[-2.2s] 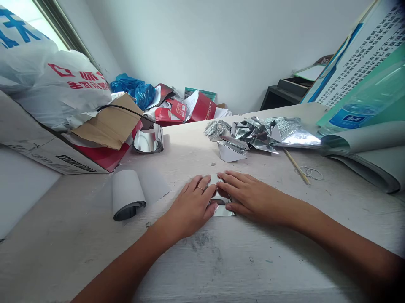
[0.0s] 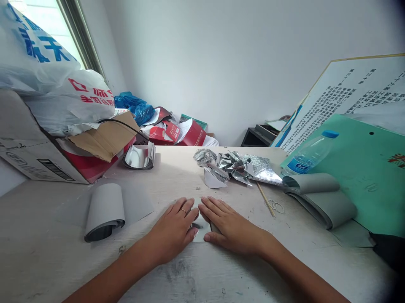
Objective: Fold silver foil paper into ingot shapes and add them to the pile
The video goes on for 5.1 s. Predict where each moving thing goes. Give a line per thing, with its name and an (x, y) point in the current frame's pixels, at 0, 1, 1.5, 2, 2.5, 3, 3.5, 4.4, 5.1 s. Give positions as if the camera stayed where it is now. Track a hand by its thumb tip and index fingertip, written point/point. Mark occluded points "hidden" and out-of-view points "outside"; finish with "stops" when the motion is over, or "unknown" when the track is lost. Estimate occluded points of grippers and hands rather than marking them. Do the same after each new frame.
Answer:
left hand: (194, 228)/(199, 215) (199, 239)/(197, 215) (200, 239)/(198, 209) (196, 226)/(194, 215) (194, 218)/(196, 209) (198, 225)/(201, 206) (194, 224)/(201, 222) (193, 222)/(197, 222) (194, 224)/(200, 226)

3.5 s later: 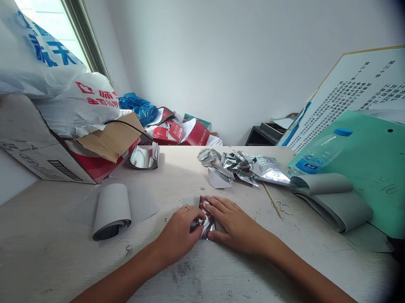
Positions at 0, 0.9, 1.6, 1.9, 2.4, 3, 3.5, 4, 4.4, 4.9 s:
silver foil paper sheet: (204, 221) (204, 219) (204, 220) (201, 219) (200, 216) (200, 212) (202, 211) (203, 215) (202, 218) (203, 221)
left hand: (199, 225)/(206, 223) (198, 223)/(203, 222) (199, 224)/(205, 227) (195, 219)/(201, 221) (195, 220)/(201, 214) (198, 225)/(202, 209) (195, 223)/(203, 208) (194, 223)/(207, 211) (195, 224)/(208, 211) (196, 226)/(210, 213)
right hand: (206, 237)/(201, 205) (207, 236)/(202, 208) (207, 238)/(201, 208) (207, 233)/(201, 208) (212, 223)/(208, 215) (213, 220)/(207, 213) (214, 214)/(216, 218) (214, 217)/(211, 217) (211, 218)/(207, 210) (211, 221)/(211, 217)

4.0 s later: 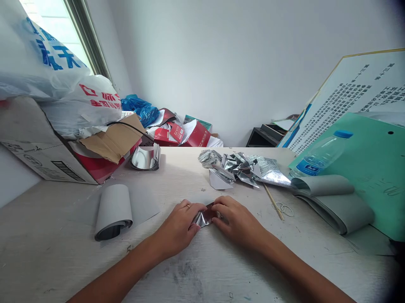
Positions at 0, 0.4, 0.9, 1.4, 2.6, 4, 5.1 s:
silver foil paper sheet: (204, 216) (203, 219) (204, 222) (204, 223) (205, 224) (204, 227) (204, 228)
left hand: (195, 224)/(208, 212) (195, 225)/(209, 212) (197, 227)/(211, 214) (196, 227)/(212, 216) (198, 228)/(212, 223) (193, 234)/(211, 225) (192, 234)/(211, 225)
right hand: (215, 218)/(212, 218) (212, 219)/(208, 211) (212, 222)/(211, 218) stops

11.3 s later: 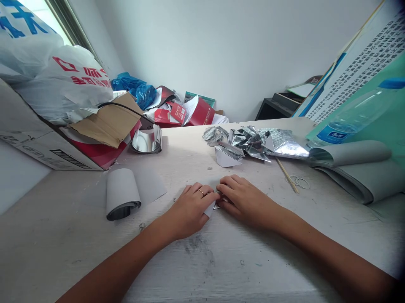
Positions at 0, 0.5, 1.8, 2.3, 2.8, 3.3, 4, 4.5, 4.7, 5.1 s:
silver foil paper sheet: (212, 205) (212, 205) (216, 200) (212, 201) (214, 199) (215, 196) (212, 195) (213, 194) (212, 194) (209, 194)
left hand: (201, 210)/(219, 202) (202, 211)/(218, 203) (212, 204)/(214, 208) (202, 199)/(213, 195) (206, 204)/(213, 197) (201, 201)/(209, 196) (199, 200)/(200, 201) (200, 197)/(211, 192) (200, 197)/(211, 192) (206, 197)/(208, 196)
right hand: (220, 200)/(221, 199) (221, 200)/(222, 199) (220, 201)/(223, 199) (223, 196)/(225, 200) (222, 196)/(225, 199) (227, 195)/(231, 197) (224, 196)/(229, 196) (223, 195)/(218, 195) (224, 195)/(218, 195) (212, 198)/(212, 194)

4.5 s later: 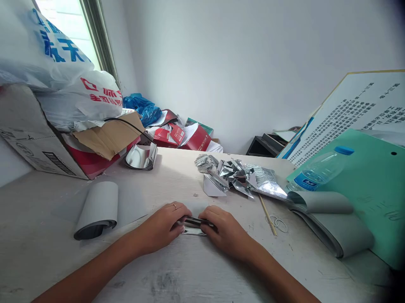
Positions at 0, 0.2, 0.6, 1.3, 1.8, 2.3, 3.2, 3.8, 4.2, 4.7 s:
silver foil paper sheet: (194, 224) (193, 223) (190, 223) (193, 223) (190, 223) (191, 221) (193, 219) (191, 221) stops
right hand: (204, 226)/(199, 225) (205, 226)/(199, 225) (192, 228)/(194, 223) (194, 239)/(194, 217) (188, 233)/(193, 218) (201, 236)/(197, 207) (206, 228)/(197, 203) (203, 225)/(192, 211) (201, 226)/(189, 221) (200, 226)/(189, 218)

